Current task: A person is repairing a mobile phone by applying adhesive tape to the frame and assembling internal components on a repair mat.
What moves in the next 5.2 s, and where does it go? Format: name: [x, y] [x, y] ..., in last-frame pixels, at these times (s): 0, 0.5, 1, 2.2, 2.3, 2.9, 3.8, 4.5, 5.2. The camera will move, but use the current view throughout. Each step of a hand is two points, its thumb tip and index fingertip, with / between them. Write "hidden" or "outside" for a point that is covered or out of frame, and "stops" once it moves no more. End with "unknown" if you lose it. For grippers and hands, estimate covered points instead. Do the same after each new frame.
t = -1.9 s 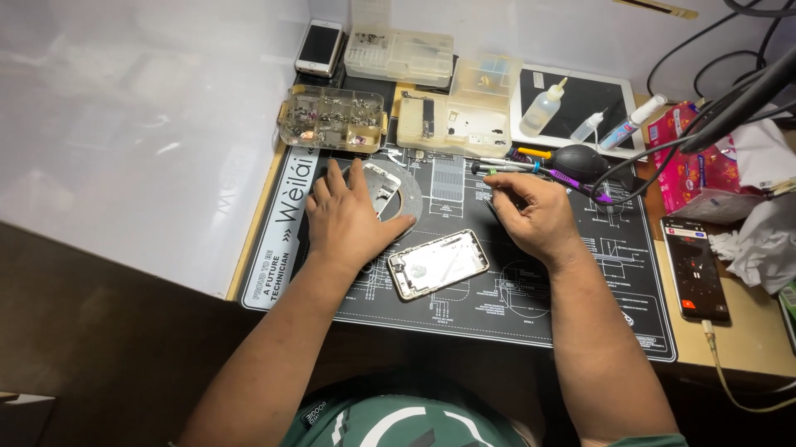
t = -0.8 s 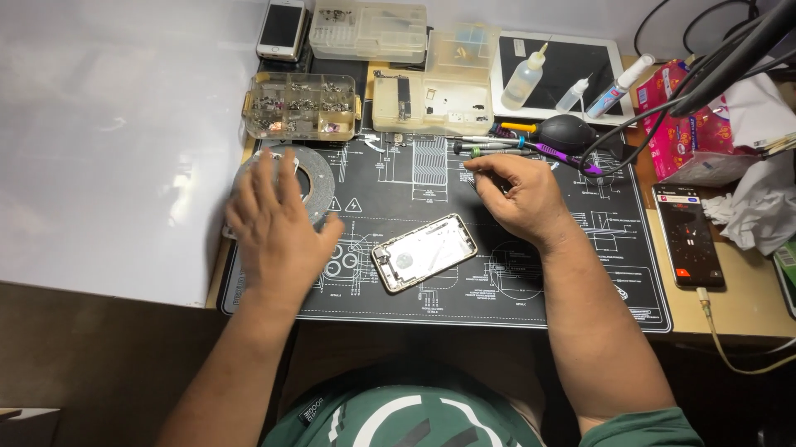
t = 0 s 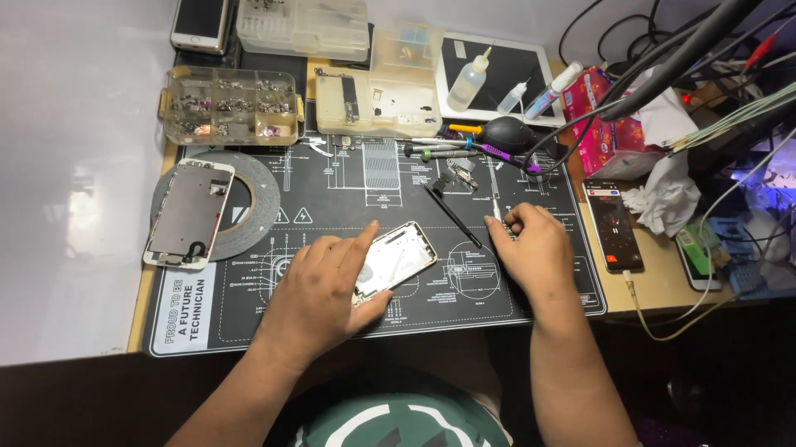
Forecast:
slim silver metal tool: [495, 196] [429, 257] [405, 266] [397, 260] [395, 258] [399, 258] [410, 262] [427, 247] hidden
left hand: [393, 292]/[373, 228] [393, 285]/[359, 238] [392, 284]/[360, 241] stops
right hand: [495, 222]/[508, 224] [431, 268]/[426, 260] [409, 269]/[409, 264] [405, 263]/[402, 258] [403, 265]/[402, 257] [401, 261]/[411, 266] [403, 263]/[416, 262] [422, 248]/[424, 234] [395, 174]/[371, 152]

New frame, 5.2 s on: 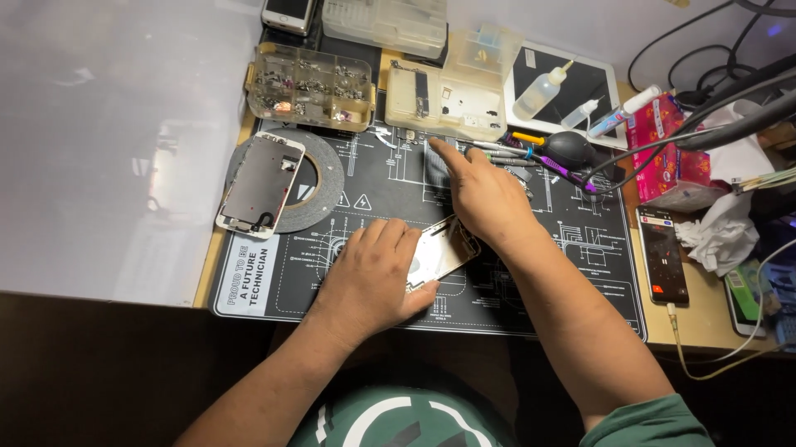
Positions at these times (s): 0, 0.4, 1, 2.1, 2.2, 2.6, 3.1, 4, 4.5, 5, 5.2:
slim silver metal tool: hidden hidden [474, 213] [448, 263] [444, 263] [447, 265] [445, 264] [440, 259] [446, 266] stops
right hand: [460, 173]/[438, 148] [460, 175]/[441, 157] [475, 231]/[478, 220] [450, 264]/[449, 256] [447, 268]/[446, 256] [442, 269]/[454, 271] [447, 267]/[452, 266] [447, 262]/[455, 274] [438, 268]/[460, 269] [444, 268]/[461, 272] [446, 265]/[459, 275]

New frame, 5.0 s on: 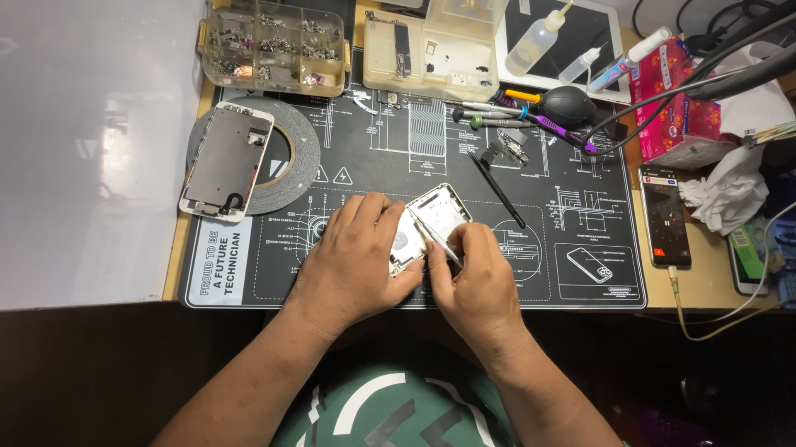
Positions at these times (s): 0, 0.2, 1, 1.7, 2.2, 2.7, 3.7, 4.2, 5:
slim silver metal tool: [437, 241] [436, 240] [441, 244] [435, 240] [435, 238] [429, 235] [475, 157] [449, 137] [455, 144]
left hand: [423, 260]/[399, 207] [423, 261]/[399, 208] [424, 260]/[398, 207] [425, 260]/[398, 207] [426, 260]/[398, 207] [426, 261]/[397, 208] [429, 251]/[396, 195] [400, 124]/[406, 116] [401, 138]/[420, 128]
right hand: [432, 244]/[450, 248] [433, 241]/[448, 251] [434, 243]/[447, 249] [426, 245]/[448, 241] [435, 244]/[448, 248] [438, 240]/[445, 249] [472, 153]/[485, 159] [454, 145]/[465, 139] [457, 155]/[467, 149]

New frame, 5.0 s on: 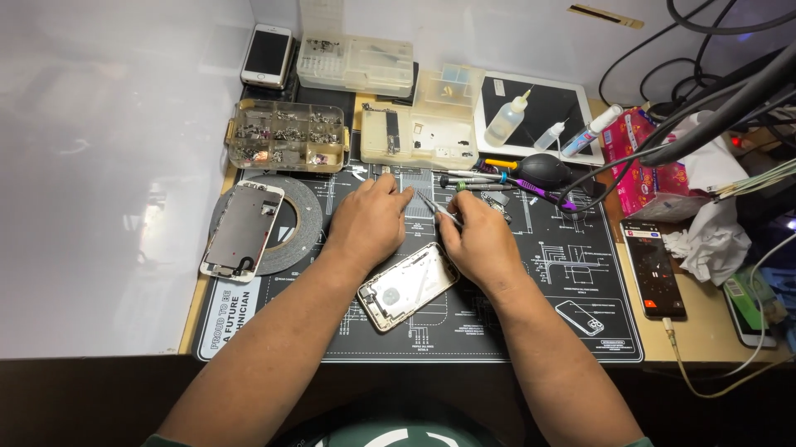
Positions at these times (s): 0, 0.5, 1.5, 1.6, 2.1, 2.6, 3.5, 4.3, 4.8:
slim silver metal tool: [442, 210] [455, 214] [469, 207] [470, 210] [477, 202] stops
left hand: [393, 206]/[410, 197] [388, 200]/[395, 193] [397, 262]/[397, 272] [398, 259]/[397, 268] [399, 219]/[391, 222] [404, 182]/[395, 182] [396, 203]/[396, 207] [417, 245]/[409, 250] [431, 251]/[438, 244]
right hand: [444, 220]/[452, 214] [451, 218]/[458, 211] [464, 207]/[465, 199] [463, 209]/[463, 200] [473, 203]/[474, 196] stops

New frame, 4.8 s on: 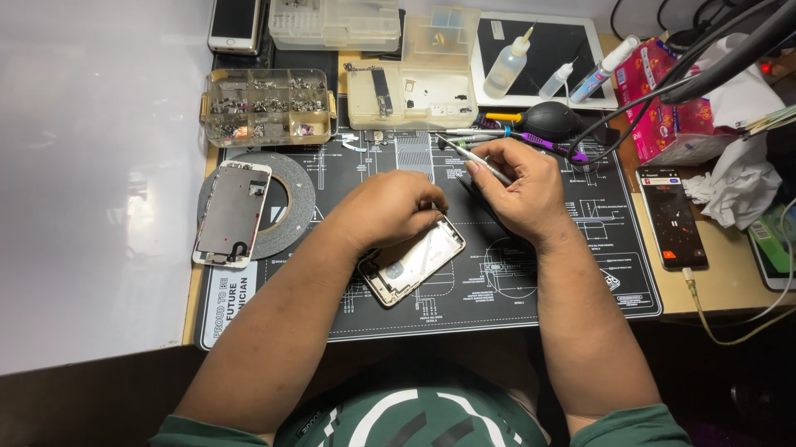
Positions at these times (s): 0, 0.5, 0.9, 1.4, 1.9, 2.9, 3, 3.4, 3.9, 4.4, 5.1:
open phone back housing: [412, 260] [412, 259] [411, 257] [410, 262] [443, 226] [445, 252] stops
slim silver metal tool: [476, 160] [481, 156] [482, 156] [482, 157] [503, 146] [495, 155] [494, 164] [463, 277] [454, 274] [451, 274] [444, 264]
left hand: [432, 217]/[440, 209] [428, 204]/[430, 201] [448, 235]/[438, 211] [451, 235]/[444, 219] [407, 204]/[437, 187] [416, 296]/[404, 208] [424, 293]/[400, 212] [434, 296]/[401, 223] [436, 295]/[404, 242] [439, 295]/[405, 242] [444, 295]/[406, 243]
right hand: [473, 165]/[472, 157] [476, 162]/[476, 155] [478, 160]/[479, 153] [477, 159]/[478, 153] [498, 144]/[499, 137] [490, 155]/[495, 145] [489, 163]/[492, 155] [462, 280]/[463, 274] [454, 275]/[454, 277] [454, 274]/[454, 276] [448, 265]/[455, 271]

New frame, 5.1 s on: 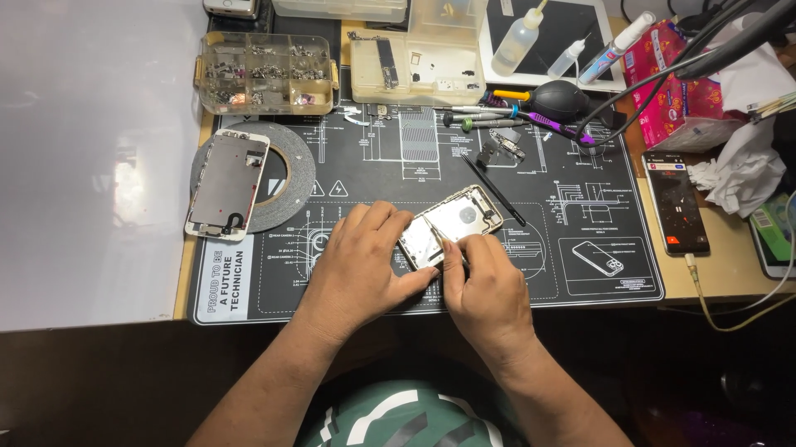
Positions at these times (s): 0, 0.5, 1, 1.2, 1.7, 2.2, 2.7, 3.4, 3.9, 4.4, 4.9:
slim silver metal tool: [445, 243] [445, 242] [445, 239] [447, 244] [452, 247] [454, 250] [447, 144] [444, 149] [473, 153] [457, 242] [433, 247]
left hand: [445, 274]/[407, 221] [441, 274]/[408, 219] [440, 273]/[408, 220] [440, 274]/[408, 221] [440, 275]/[406, 222] [441, 275]/[405, 217] [397, 151]/[393, 139] [412, 152]/[418, 131] [410, 153]/[415, 124] [411, 202]/[417, 202] [396, 216]/[417, 197]
right hand: [451, 244]/[456, 252] [443, 250]/[452, 249] [448, 248]/[455, 253] [446, 249]/[454, 255] [443, 251]/[457, 244] [451, 254]/[457, 255] [453, 153]/[459, 153] [449, 149]/[452, 152] [464, 152]/[465, 154] [453, 249]/[457, 241] [435, 253]/[436, 248]

